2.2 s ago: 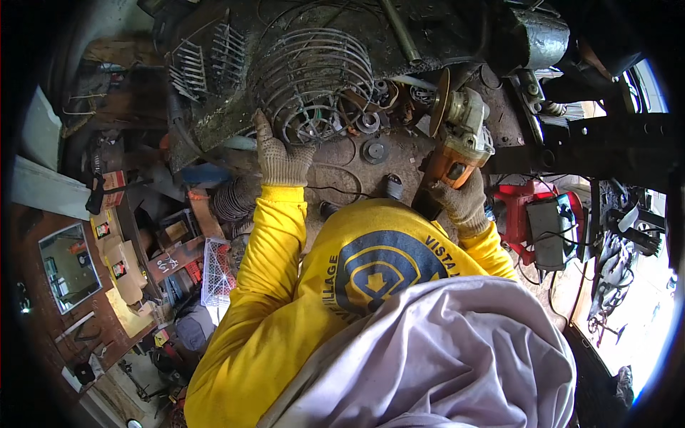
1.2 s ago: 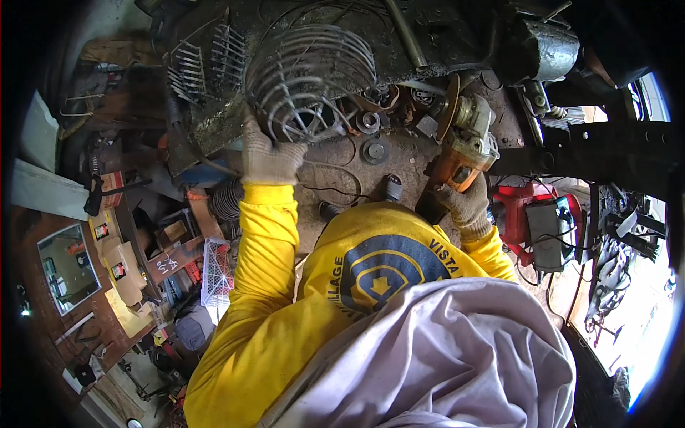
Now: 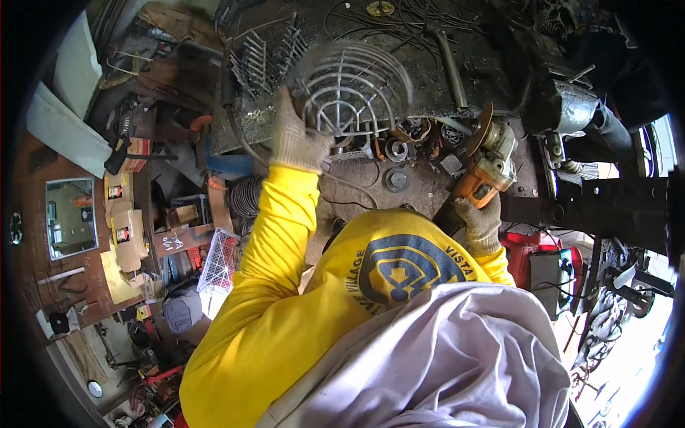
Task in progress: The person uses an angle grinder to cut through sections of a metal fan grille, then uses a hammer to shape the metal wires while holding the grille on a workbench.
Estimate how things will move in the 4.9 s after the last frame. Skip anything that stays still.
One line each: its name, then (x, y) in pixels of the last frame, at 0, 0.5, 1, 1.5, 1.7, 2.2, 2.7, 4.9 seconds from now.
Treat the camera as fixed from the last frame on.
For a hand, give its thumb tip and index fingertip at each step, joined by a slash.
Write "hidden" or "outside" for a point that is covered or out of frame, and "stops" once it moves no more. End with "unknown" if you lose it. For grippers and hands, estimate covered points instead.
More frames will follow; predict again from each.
orange angle grinder: (485, 169) (483, 177) (480, 193) (471, 184) (466, 173) (483, 183) (449, 137) (363, 249)
domed wire fan grille: (349, 89) (359, 76) (372, 77) (378, 95) (386, 96) (408, 80) (376, 80) (378, 104)
left hand: (284, 84)/(310, 80) (284, 64)/(307, 61) (316, 65)/(315, 57) (334, 127)/(314, 103) (377, 119)/(366, 72) (381, 90)/(370, 51) (418, 224)/(427, 178) (426, 82)/(426, 53)
right hand: (458, 202)/(475, 173) (457, 206)/(475, 175) (450, 221)/(469, 191) (442, 212)/(461, 180) (438, 206)/(457, 173) (456, 212)/(475, 178) (412, 170)/(435, 144) (325, 269)/(356, 255)

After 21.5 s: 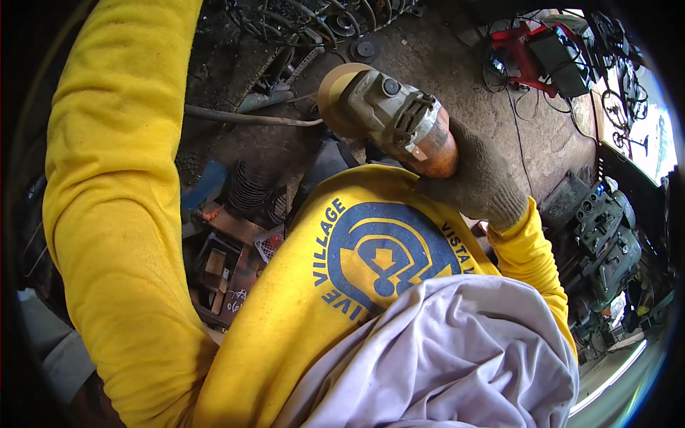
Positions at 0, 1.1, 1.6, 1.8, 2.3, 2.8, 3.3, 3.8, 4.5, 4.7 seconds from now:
orange angle grinder: (401, 120) (406, 106) (410, 91) (407, 88) (401, 88) (400, 89) (402, 92) (401, 106) (467, 107) (468, 103)
domed wire fan grille: hidden hidden hidden hidden hidden hidden hidden (325, 18) outside outside
right hand: (414, 186)/(422, 129) (425, 171)/(428, 118) (426, 155)/(431, 103) (425, 150)/(430, 101) (426, 149)/(429, 103) (425, 148)/(426, 98) (434, 158)/(426, 101) (426, 169)/(427, 116) (454, 161)/(461, 117) (452, 155)/(459, 112)

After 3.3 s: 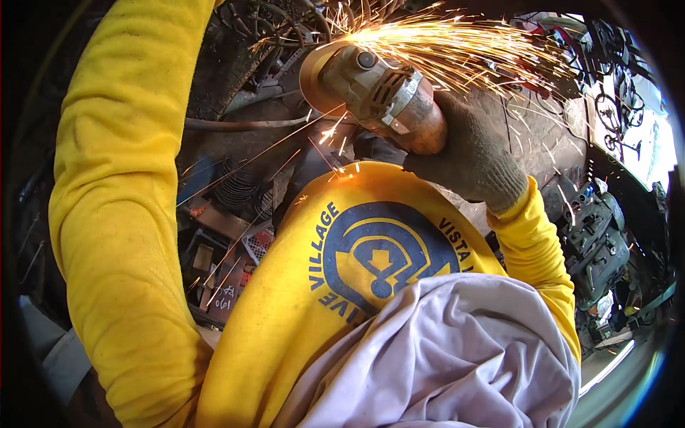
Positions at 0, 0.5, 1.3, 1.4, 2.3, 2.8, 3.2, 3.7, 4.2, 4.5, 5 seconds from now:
orange angle grinder: (385, 96) (383, 111) (452, 112) (453, 108) (449, 65) outside outside outside outside outside outside
domed wire fan grille: hidden (314, 16) outside outside outside stops
right hand: (414, 164)/(410, 106) (405, 176)/(409, 122) (435, 166)/(445, 121) (433, 159)/(444, 116) (429, 109)/(434, 71) (315, 19)/outside (192, 41)/outside (341, 20)/outside outside outside outside

